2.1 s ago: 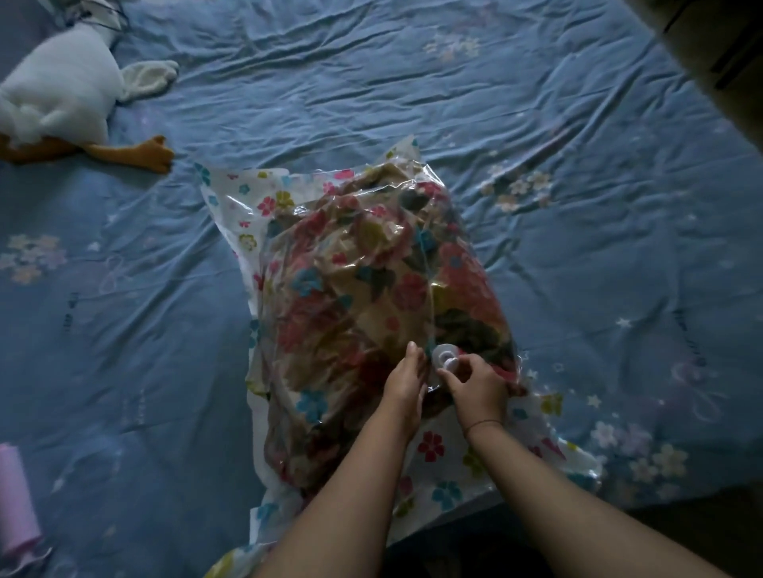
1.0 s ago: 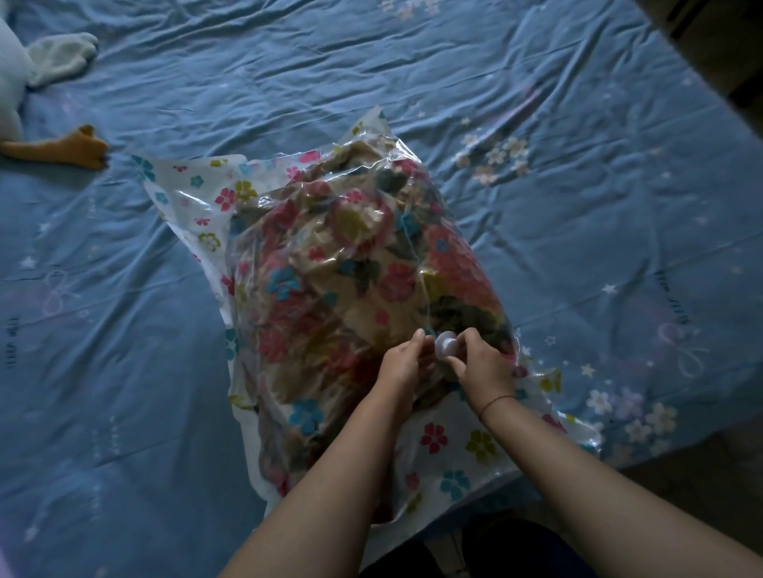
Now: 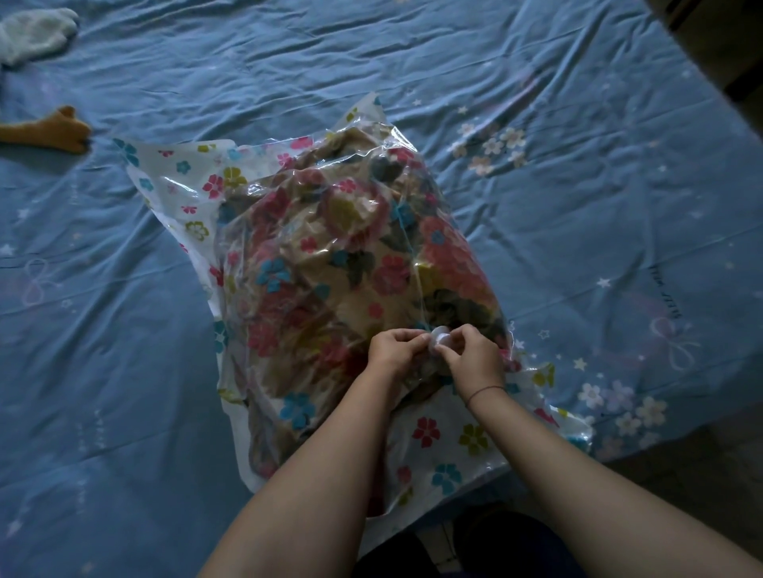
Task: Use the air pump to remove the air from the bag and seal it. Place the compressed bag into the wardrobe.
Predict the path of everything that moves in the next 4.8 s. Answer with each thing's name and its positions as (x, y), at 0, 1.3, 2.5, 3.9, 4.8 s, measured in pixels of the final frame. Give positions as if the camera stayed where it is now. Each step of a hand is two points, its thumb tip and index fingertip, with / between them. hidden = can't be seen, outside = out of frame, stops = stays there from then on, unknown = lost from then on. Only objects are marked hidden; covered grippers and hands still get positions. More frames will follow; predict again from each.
left hand: (429, 336)/(430, 335) (575, 410)/(557, 378) unknown
right hand: (436, 342)/(446, 340) (642, 395)/(711, 375) unknown

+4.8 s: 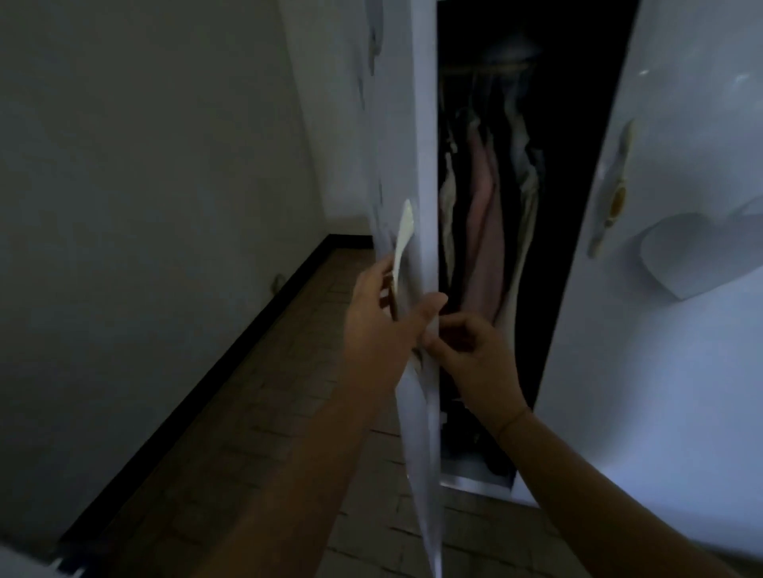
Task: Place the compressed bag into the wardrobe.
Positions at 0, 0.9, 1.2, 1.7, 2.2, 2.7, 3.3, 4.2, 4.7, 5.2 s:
wardrobe door with flower pattern: (403, 262) (318, 240) (262, 225) stops
wardrobe door with heart pattern: (674, 286) (674, 286) (674, 286) outside outside outside outside hidden hidden hidden
left hand: (440, 296)/(406, 255) (278, 275)/(193, 262) (521, 242)/(476, 212) (609, 239)/(571, 229) (654, 292)/(658, 278) outside outside unknown
right hand: (420, 336)/(426, 330) (336, 323)/(360, 302) (518, 242)/(548, 234) (595, 215)/(608, 203) (651, 254)/(681, 246) outside outside unknown

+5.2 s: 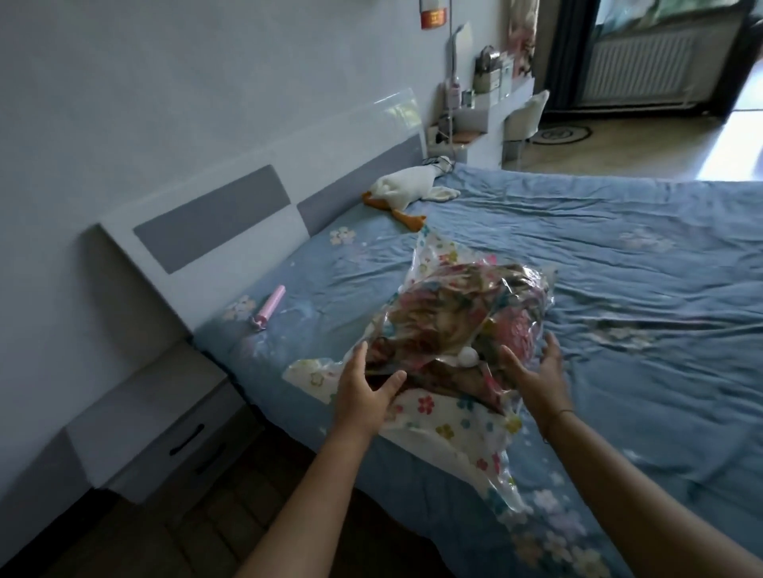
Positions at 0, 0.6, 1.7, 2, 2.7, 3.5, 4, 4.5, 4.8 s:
floral vacuum bag with blanket: (447, 340) (447, 340) (455, 324) (451, 338) (620, 370) hidden hidden hidden hidden
white round valve cap: (469, 355) (469, 355) (478, 385) (467, 406) (609, 497) hidden hidden hidden hidden
left hand: (405, 371)/(364, 340) (425, 294)/(401, 280) (432, 301)/(410, 306) (422, 312)/(406, 321) (602, 288)/(593, 295) unknown
right hand: (496, 343)/(545, 326) (502, 293)/(549, 297) (496, 319)/(518, 335) (501, 332)/(514, 351) outside unknown

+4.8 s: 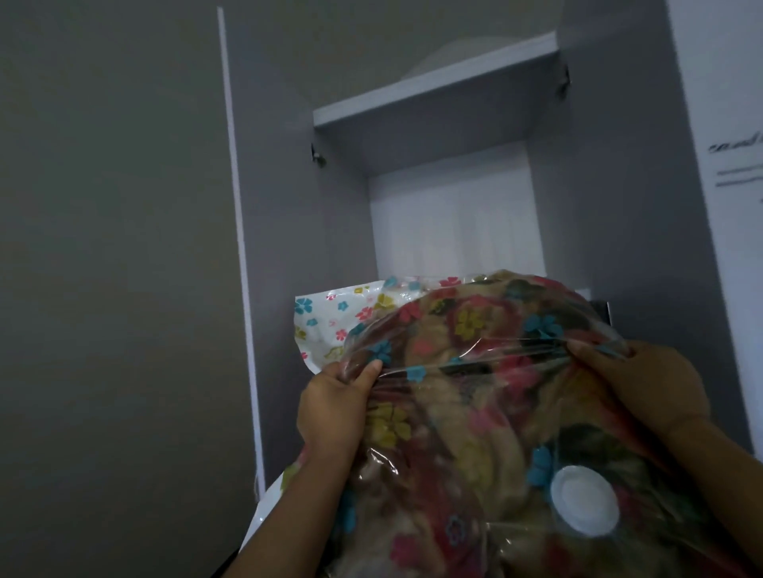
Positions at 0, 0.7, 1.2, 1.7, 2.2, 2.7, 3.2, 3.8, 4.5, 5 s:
floral vacuum bag with blanket: (471, 435) (456, 310) (467, 303) (465, 305) (437, 308) (453, 301) (470, 296) (477, 289) (459, 284) (469, 287)
white round valve cap: (584, 501) (505, 305) (507, 298) (493, 280) (473, 264) (477, 257) (494, 248) (497, 243) (462, 240) (483, 247)
left hand: (376, 355)/(364, 375) (400, 255)/(392, 267) (415, 255)/(407, 267) (415, 253)/(406, 259) (405, 283)/(408, 268) (424, 285)/(428, 275) (406, 258)/(425, 264) (439, 250)/(447, 258) (411, 269)/(419, 275) (434, 254)/(454, 259)
right hand: (570, 340)/(601, 383) (503, 230)/(531, 245) (501, 246)/(523, 256) (417, 308)/(429, 274) (430, 280)/(436, 259) (451, 266)/(458, 253) (447, 290)/(463, 257) (458, 287)/(465, 258) (450, 277)/(440, 261) (459, 278)/(473, 245)

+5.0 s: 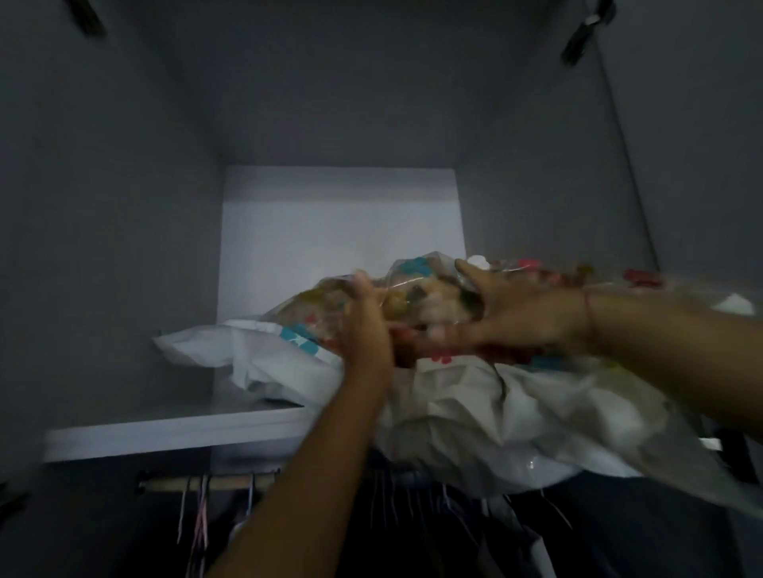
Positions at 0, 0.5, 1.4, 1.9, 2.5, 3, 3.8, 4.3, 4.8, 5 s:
floral vacuum bag with blanket: (453, 364) (423, 364) (385, 357) (384, 344) (361, 335) (373, 337) (355, 355) (355, 355) hidden hidden
white round valve cap: (478, 262) (466, 267) (443, 262) hidden hidden hidden hidden hidden hidden hidden
left hand: (350, 269)/(390, 292) (334, 298)/(327, 282) (277, 290)/(264, 317) (329, 353)/(285, 285) (301, 360)/(276, 302) (330, 360)/(313, 313) (242, 536)/(196, 461) unknown
right hand: (429, 336)/(445, 259) (442, 392)/(458, 281) unknown

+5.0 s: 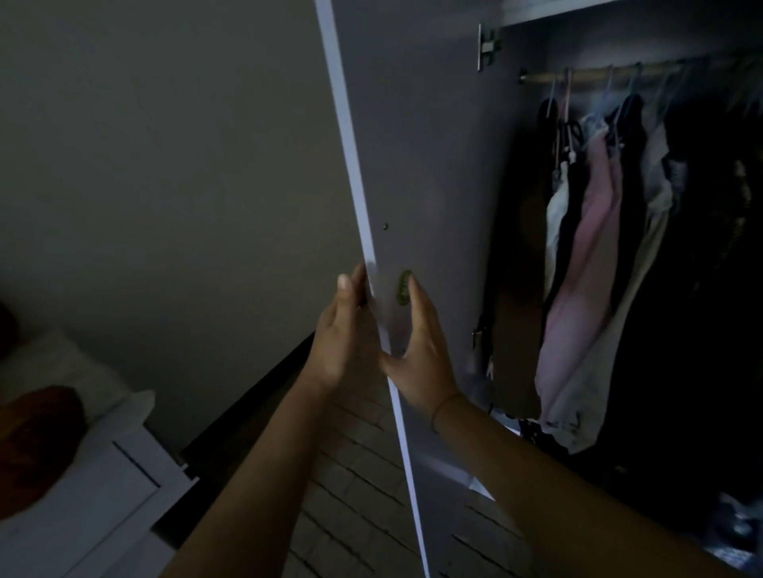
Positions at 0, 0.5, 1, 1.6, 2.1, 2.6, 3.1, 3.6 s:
wardrobe door with flower pattern: (417, 262) (531, 263) (592, 214) (588, 201) (619, 261) stops
left hand: (352, 274)/(381, 259) (534, 287)/(546, 267) (700, 238)/(702, 231) (709, 214)/(712, 208) outside/(738, 227) outside unknown
right hand: (364, 339)/(411, 276) (555, 345)/(549, 335) (699, 278)/(696, 288) (699, 249)/(692, 253) outside unknown

